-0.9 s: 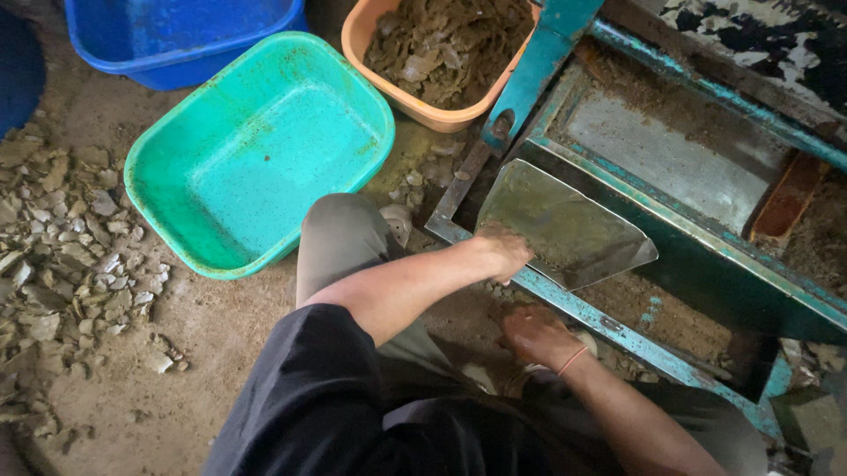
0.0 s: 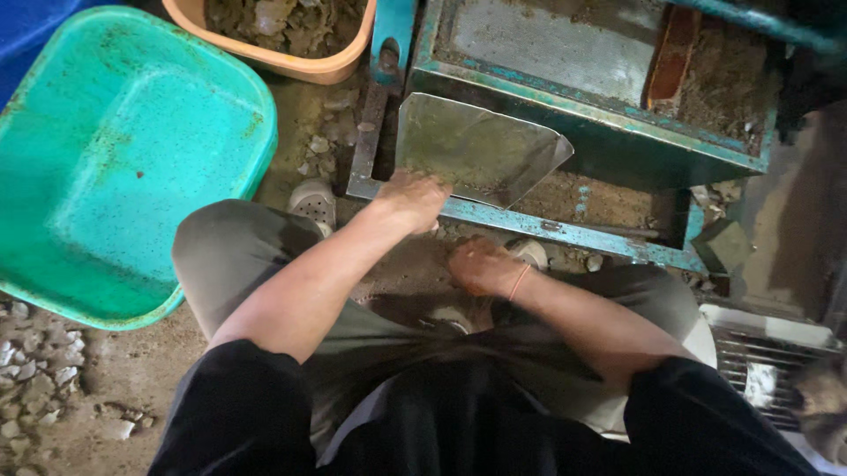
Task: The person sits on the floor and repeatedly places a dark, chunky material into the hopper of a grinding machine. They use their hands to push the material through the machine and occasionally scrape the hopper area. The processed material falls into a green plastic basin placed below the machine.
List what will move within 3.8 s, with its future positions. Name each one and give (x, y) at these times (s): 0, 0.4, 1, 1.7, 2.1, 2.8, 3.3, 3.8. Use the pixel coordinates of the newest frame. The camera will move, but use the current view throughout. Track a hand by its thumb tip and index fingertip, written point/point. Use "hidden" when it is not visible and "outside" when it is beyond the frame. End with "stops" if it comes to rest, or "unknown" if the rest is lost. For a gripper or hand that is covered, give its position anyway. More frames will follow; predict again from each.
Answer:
reddish-brown wooden scraper block: (672, 58) (672, 58) (672, 58) (672, 58) (672, 58) (658, 90) (632, 55) (446, 10)
left hand: (431, 224)/(439, 193) (400, 224)/(408, 196) (311, 232)/(314, 197) (316, 235)/(311, 211) (397, 187)/(400, 181) (470, 211)/(470, 211) (458, 209)/(462, 196) (465, 223)/(467, 211)
right hand: (469, 275)/(471, 271) (462, 266)/(460, 252) (328, 37)/(358, 38) unknown

